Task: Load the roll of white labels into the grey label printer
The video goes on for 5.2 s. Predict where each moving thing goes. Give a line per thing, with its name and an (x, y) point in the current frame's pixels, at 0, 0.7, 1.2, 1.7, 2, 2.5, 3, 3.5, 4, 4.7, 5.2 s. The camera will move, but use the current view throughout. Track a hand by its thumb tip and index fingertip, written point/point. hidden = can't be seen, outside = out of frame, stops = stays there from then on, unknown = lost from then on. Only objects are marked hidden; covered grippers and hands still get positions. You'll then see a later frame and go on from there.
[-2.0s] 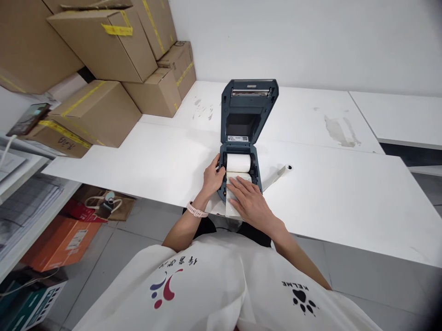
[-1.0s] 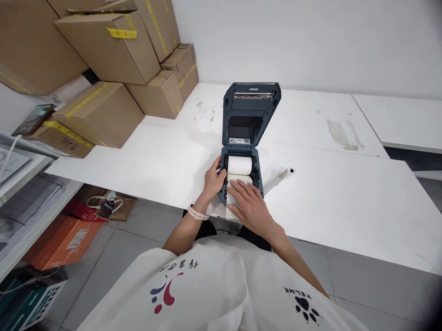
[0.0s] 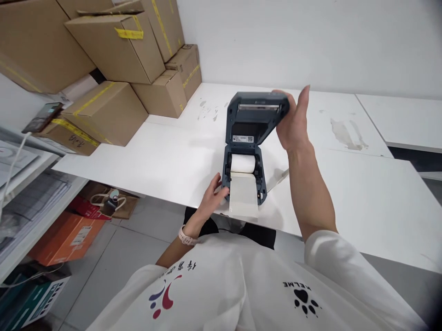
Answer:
grey label printer with hinged lid: (247, 149) (245, 170) (245, 171) (244, 171) (245, 171) (246, 170) (250, 163) (246, 145) stops
large roll of white labels: (242, 165) (242, 165) (242, 165) (242, 165) (242, 165) (242, 165) (242, 165) (242, 165) (240, 163) (309, 134) (286, 149)
left hand: (226, 186)/(219, 171) (234, 182)/(228, 169) (232, 187)/(226, 173) (240, 208)/(231, 219) (223, 200)/(222, 217) (224, 189)/(221, 174) (220, 171)/(223, 154) (230, 167)/(226, 152) stops
right hand: (308, 90)/(264, 93) (255, 184)/(270, 166) (253, 185)/(268, 166) (253, 184)/(267, 166) (249, 178)/(269, 157) (264, 182)/(267, 167) (282, 169)/(281, 148) (270, 112)/(284, 87) (239, 169)/(232, 151) (300, 150)/(304, 122) (278, 156)/(284, 138)

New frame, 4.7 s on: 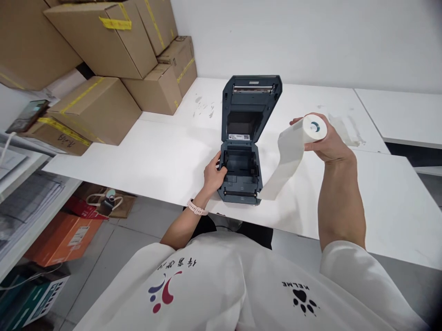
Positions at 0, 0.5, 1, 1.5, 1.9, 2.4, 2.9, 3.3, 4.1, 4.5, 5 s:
grey label printer with hinged lid: (243, 143) (242, 142) (242, 142) (243, 142) (242, 143) (243, 143) (242, 143) (242, 142) (242, 144) (241, 170) (241, 170)
large roll of white labels: (306, 132) (283, 147) stops
small narrow white paper roll: (291, 171) (291, 171) (289, 172) (237, 160) (236, 166) stops
left hand: (225, 168)/(221, 150) (225, 167)/(220, 151) (224, 168)/(220, 151) (224, 168)/(221, 151) (224, 168)/(220, 151) (225, 167)/(222, 151) (228, 167)/(223, 151) (231, 166)/(222, 150) (234, 193)/(217, 169) (216, 173)/(213, 162) (231, 182)/(220, 165)
right hand: (297, 148)/(301, 119) (275, 153)/(281, 136) (291, 180)/(286, 171) (240, 161)/(233, 155) (238, 168)/(233, 164) (232, 197)/(229, 185) (230, 198)/(227, 186) (231, 200)/(227, 189) (301, 82)/(268, 76) (253, 182)/(249, 167) (253, 184)/(257, 164)

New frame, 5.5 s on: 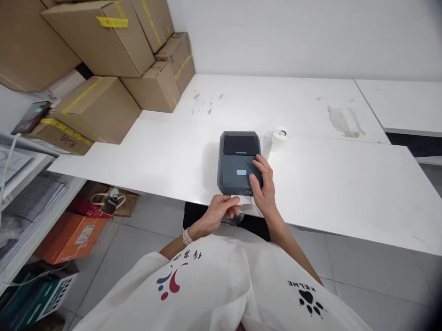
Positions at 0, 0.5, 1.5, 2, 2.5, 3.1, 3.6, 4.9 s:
grey label printer with hinged lid: (240, 164) (240, 163) (242, 139) (241, 137) stops
large roll of white labels: (279, 139) (279, 139) (279, 139) (279, 139) (279, 139) (279, 139) (279, 139) (234, 156)
small narrow white paper roll: (237, 161) (237, 161) (237, 161) (237, 161) (237, 161) (300, 155) (284, 156) (284, 156)
left hand: (241, 197)/(240, 210) (231, 196)/(228, 212) (231, 161)/(218, 147) (230, 160)/(221, 146) (225, 162)/(216, 144) stops
right hand: (251, 176)/(251, 162) (246, 179)/(241, 174) (274, 95)/(291, 62) (269, 93)/(281, 66) (238, 162)/(233, 163) (293, 165)/(294, 158) (282, 148)/(286, 129) (231, 166)/(227, 152)

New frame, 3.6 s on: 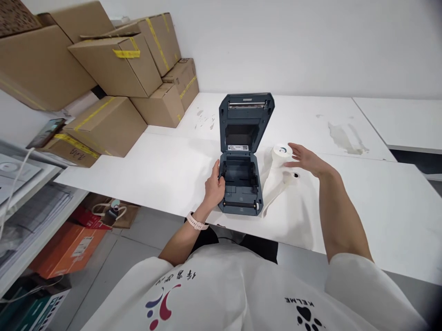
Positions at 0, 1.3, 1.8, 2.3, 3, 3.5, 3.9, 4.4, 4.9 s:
grey label printer with hinged lid: (241, 153) (240, 152) (242, 152) (242, 152) (240, 155) (240, 180) stops
large roll of white labels: (280, 156) (235, 172) stops
left hand: (223, 178)/(219, 159) (223, 177)/(220, 161) (222, 177)/(222, 163) (223, 175)/(222, 163) (236, 203)/(219, 178) (210, 190)/(211, 179) (225, 189)/(215, 176) (229, 193)/(222, 178) (231, 193)/(224, 179)
right hand: (284, 165)/(287, 146) (231, 183)/(228, 168) (231, 209)/(228, 194) (232, 210)/(227, 195) (289, 102)/(279, 90) (260, 189)/(252, 173) (260, 198)/(265, 180) (255, 195)/(256, 181) (253, 195)/(257, 181)

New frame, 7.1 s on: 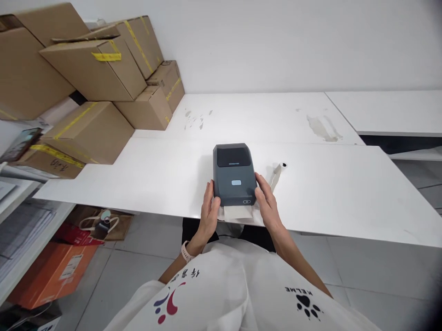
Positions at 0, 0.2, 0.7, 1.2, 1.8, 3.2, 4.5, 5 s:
grey label printer with hinged lid: (234, 174) (235, 173) (233, 151) (234, 145) stops
large roll of white labels: hidden hidden (232, 167) (232, 167) (252, 156) (265, 149) stops
small narrow white paper roll: (281, 168) (281, 168) (281, 168) (281, 168) (281, 168) (241, 164) (229, 170) (232, 171)
left hand: (217, 195)/(212, 179) (215, 193)/(212, 178) (221, 164)/(214, 152) (220, 175)/(214, 158) (221, 176)/(214, 158) (220, 176)/(214, 158) (223, 174)/(214, 156) (224, 173)/(215, 156)
right hand: (255, 186)/(255, 171) (262, 187)/(257, 172) (249, 125)/(264, 96) (233, 151)/(229, 138) (253, 171)/(236, 144) (242, 170)/(233, 162) (234, 202)/(223, 194) (236, 207)/(225, 193)

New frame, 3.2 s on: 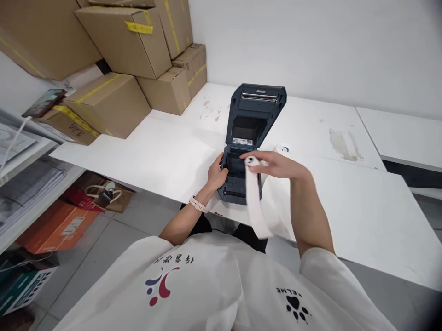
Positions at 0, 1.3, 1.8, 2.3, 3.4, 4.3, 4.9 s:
grey label printer with hinged lid: (246, 144) (246, 144) (245, 145) (246, 145) (243, 172) stops
small narrow white paper roll: (252, 164) (238, 167) (240, 168) (240, 169) hidden hidden hidden
left hand: (227, 171)/(224, 152) (230, 169)/(225, 150) (232, 169)/(226, 150) (237, 182)/(220, 164) (237, 183)/(221, 165) (238, 208)/(231, 223) (215, 179)/(220, 166)
right hand: (251, 169)/(243, 160) (236, 199)/(227, 189) (237, 205)/(229, 189) (238, 208)/(237, 186) (251, 182)/(268, 162) (248, 179)/(257, 163) (265, 187)/(268, 171)

